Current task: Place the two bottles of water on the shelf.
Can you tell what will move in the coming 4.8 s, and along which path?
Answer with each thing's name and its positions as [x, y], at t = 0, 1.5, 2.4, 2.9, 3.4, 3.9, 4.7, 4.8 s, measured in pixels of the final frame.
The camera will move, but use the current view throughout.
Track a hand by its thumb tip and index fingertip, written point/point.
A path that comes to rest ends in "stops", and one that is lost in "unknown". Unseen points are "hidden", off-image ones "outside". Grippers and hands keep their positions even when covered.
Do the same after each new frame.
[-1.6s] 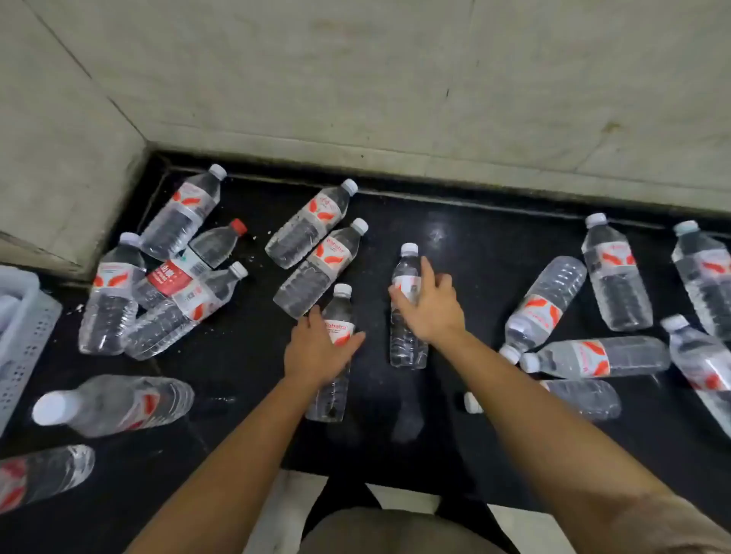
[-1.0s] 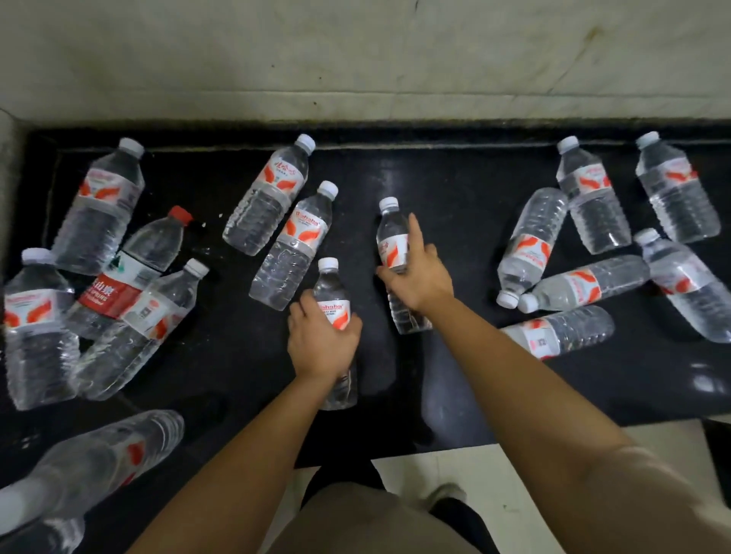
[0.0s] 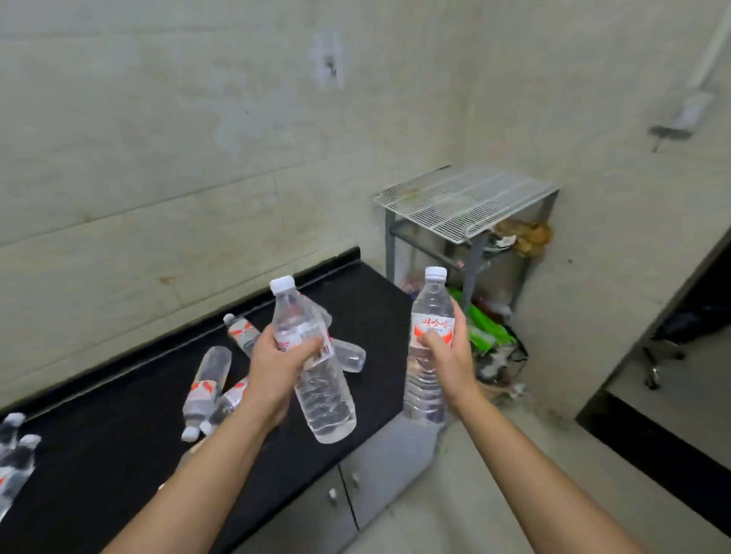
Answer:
clear water bottle with white cap: [312, 360] [483, 150] [448, 141] [432, 142] [423, 151] stops
clear water bottle with white cap: [429, 346] [517, 141] [474, 138] [447, 139] [439, 145] [439, 143] [445, 136] [445, 136]
left hand: [326, 342]/[311, 325] [492, 128]/[472, 134] [451, 125]/[437, 125] [436, 135]/[418, 130] [439, 166]/[422, 165] [438, 166]/[419, 166] [419, 220]/[391, 213] [414, 235]/[383, 232]
right hand: [418, 333]/[438, 299] [511, 141]/[510, 131] [471, 141]/[469, 135] [449, 154]/[444, 139] [443, 167]/[439, 151] [444, 164]/[443, 150] [429, 196]/[415, 170] [419, 204]/[405, 176]

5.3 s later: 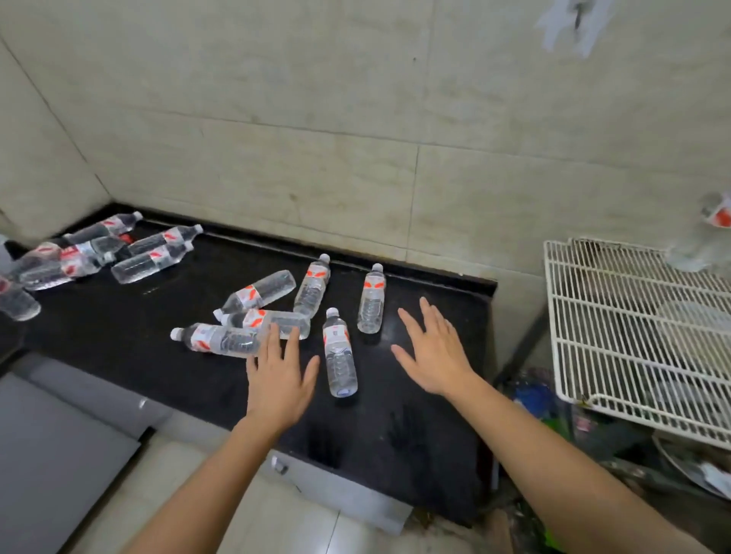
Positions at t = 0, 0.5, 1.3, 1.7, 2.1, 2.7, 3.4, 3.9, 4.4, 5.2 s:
clear water bottle with white cap: [339, 354] [340, 351] [337, 339] [341, 365] [370, 345] outside outside outside outside [722, 196]
clear water bottle with white cap: [372, 299] [372, 299] [380, 313] [405, 407] [452, 367] outside outside outside outside outside
left hand: [314, 356]/[292, 331] [363, 337]/[323, 320] [352, 341]/[322, 318] [357, 374]/[332, 333] [386, 356]/[361, 311] outside/[729, 278] outside outside outside outside
right hand: [395, 341]/[405, 304] [379, 293]/[391, 272] [366, 320]/[382, 285] [389, 417]/[415, 366] [432, 370]/[479, 324] outside outside outside outside outside

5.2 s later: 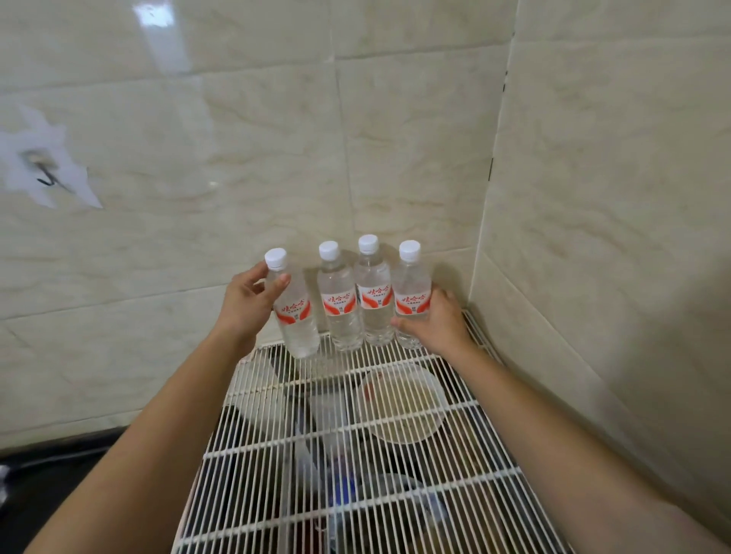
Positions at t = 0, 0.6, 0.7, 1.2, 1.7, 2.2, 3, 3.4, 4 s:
clear water bottle with white cap: [291, 304] [304, 312] [306, 310] [299, 300] [302, 299] [299, 292] stops
clear water bottle with white cap: [411, 295] [411, 283] [410, 281] [411, 283] [412, 283] [410, 273] stops
left hand: [288, 275]/[289, 258] [308, 304]/[276, 294] [309, 305]/[290, 308] [320, 307]/[299, 298] [324, 305]/[297, 302] [261, 404]/[229, 385] outside outside outside
right hand: [388, 322]/[416, 292] [384, 334]/[414, 290] [377, 331]/[418, 288] [392, 334]/[425, 292] [393, 337]/[421, 300] [376, 356]/[400, 320] outside outside outside

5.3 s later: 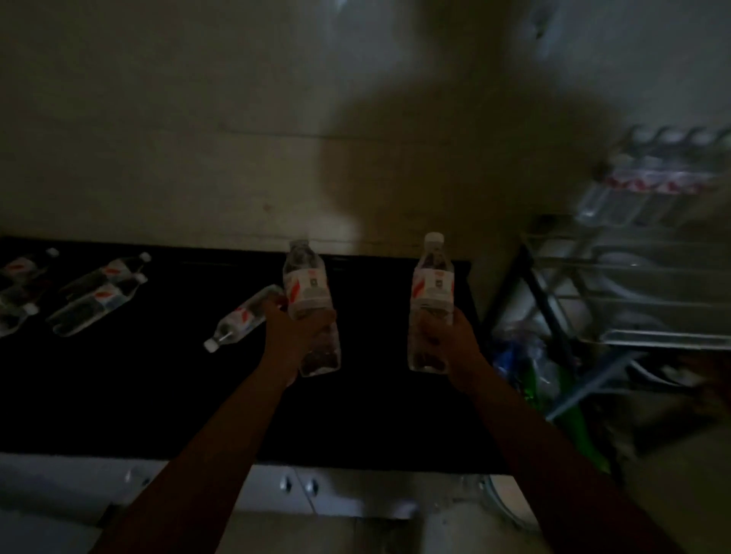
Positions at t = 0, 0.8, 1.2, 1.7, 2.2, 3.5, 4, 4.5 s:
clear water bottle with white cap: [311, 308] outside outside outside outside [680, 195] [652, 185] [642, 184]
clear water bottle with white cap: [432, 304] outside outside [724, 219] [705, 223] [670, 209] [630, 199] [622, 200]
left hand: [329, 315]/[295, 296] [730, 245]/[705, 254] outside/[712, 213] [730, 186]/[706, 182] [709, 200]/[681, 192] [650, 240]/[635, 208] [622, 229]/[615, 200] [612, 230]/[598, 204]
right hand: [414, 315]/[418, 308] outside outside outside/[727, 215] [721, 227]/[717, 213] [685, 241]/[684, 212] [647, 227]/[653, 199] [643, 228]/[648, 204]

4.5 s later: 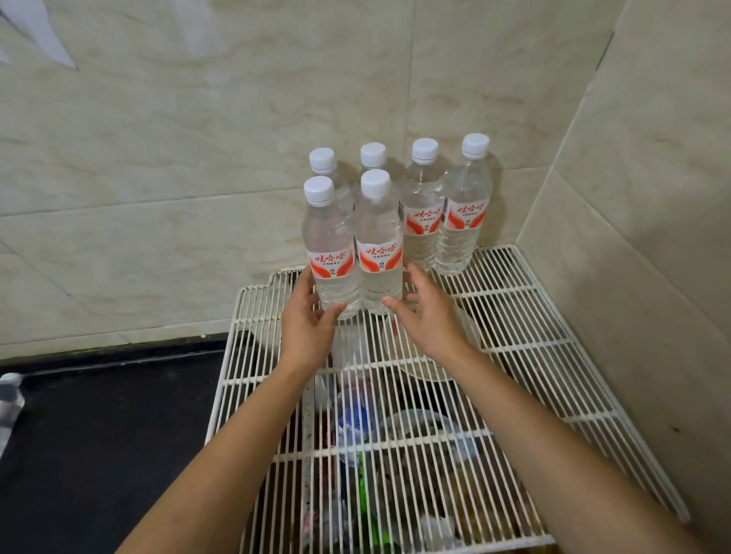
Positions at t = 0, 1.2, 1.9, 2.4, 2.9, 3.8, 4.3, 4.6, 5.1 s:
left hand: [343, 304]/[322, 265] outside outside outside outside outside outside outside outside
right hand: [384, 297]/[397, 254] outside outside outside outside outside outside outside outside

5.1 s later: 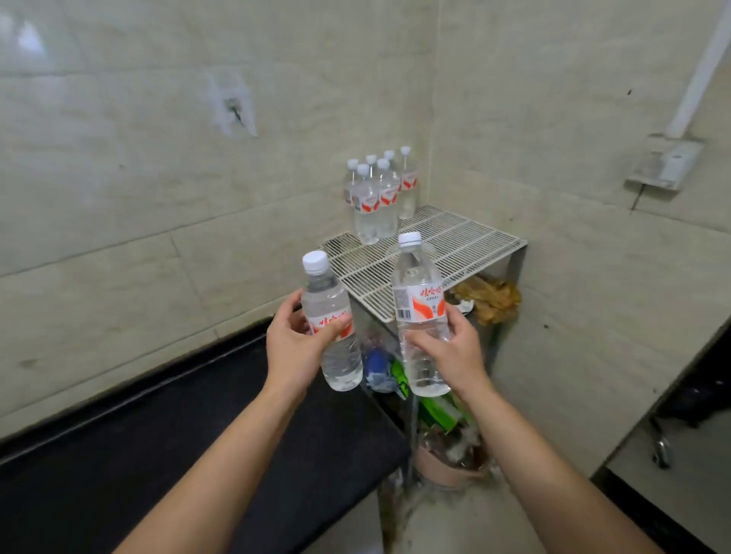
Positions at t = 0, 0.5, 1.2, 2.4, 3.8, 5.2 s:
clear water bottle with white cap: [332, 321] [437, 218] [420, 183] [412, 184] [413, 179] hidden
clear water bottle with white cap: [421, 315] [493, 220] [448, 184] [424, 185] [430, 174] hidden
left hand: [349, 323]/[320, 290] [452, 223]/[423, 201] [428, 186]/[408, 177] [413, 215]/[402, 221] [373, 248]/[346, 250] outside
right hand: [408, 338]/[421, 312] [475, 236]/[497, 218] [436, 197]/[448, 184] [423, 218]/[427, 196] [401, 217]/[393, 211] outside

